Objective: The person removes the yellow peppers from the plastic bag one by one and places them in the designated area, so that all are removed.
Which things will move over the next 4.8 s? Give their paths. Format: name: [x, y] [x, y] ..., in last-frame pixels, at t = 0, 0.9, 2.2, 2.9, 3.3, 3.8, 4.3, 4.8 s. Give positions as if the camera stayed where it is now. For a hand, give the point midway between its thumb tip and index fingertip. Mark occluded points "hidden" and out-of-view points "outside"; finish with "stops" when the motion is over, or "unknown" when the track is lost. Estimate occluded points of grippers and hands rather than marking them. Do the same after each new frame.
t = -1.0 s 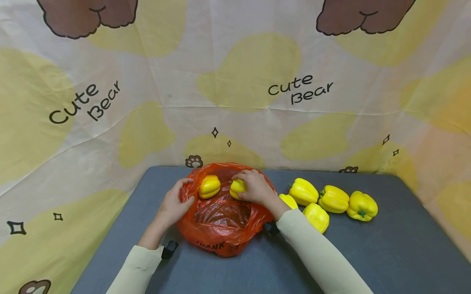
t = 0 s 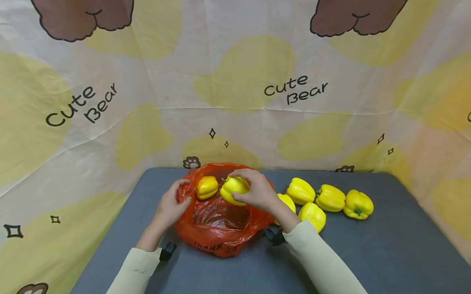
yellow bell pepper: [235, 191] [268, 191] [339, 209] [345, 220] [344, 220] [342, 221] stops
right hand: [228, 187] [265, 186] [335, 205] [340, 215] [338, 217] [336, 218] [335, 219] [333, 220]

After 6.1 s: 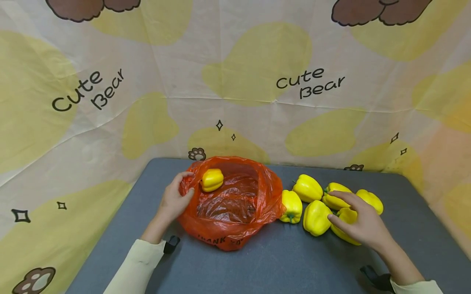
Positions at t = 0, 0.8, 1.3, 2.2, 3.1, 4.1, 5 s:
right hand: [326, 206] [300, 194] [273, 185] [217, 176] [207, 179] stops

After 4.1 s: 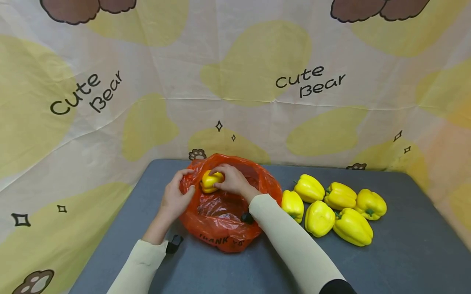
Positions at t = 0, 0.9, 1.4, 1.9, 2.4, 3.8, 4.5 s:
yellow bell pepper: [212, 181] [212, 182] [211, 182] [214, 183] [215, 182] [232, 183] [255, 193]
right hand: [208, 180] [207, 181] [207, 182] [209, 183] [210, 181] [229, 182] [253, 193]

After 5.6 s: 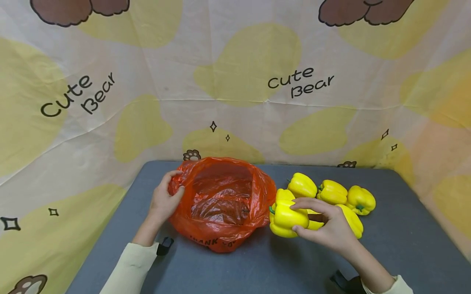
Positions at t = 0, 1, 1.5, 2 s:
yellow bell pepper: [288, 219] [287, 232] stops
right hand: [291, 219] [288, 232] [283, 233] [282, 232]

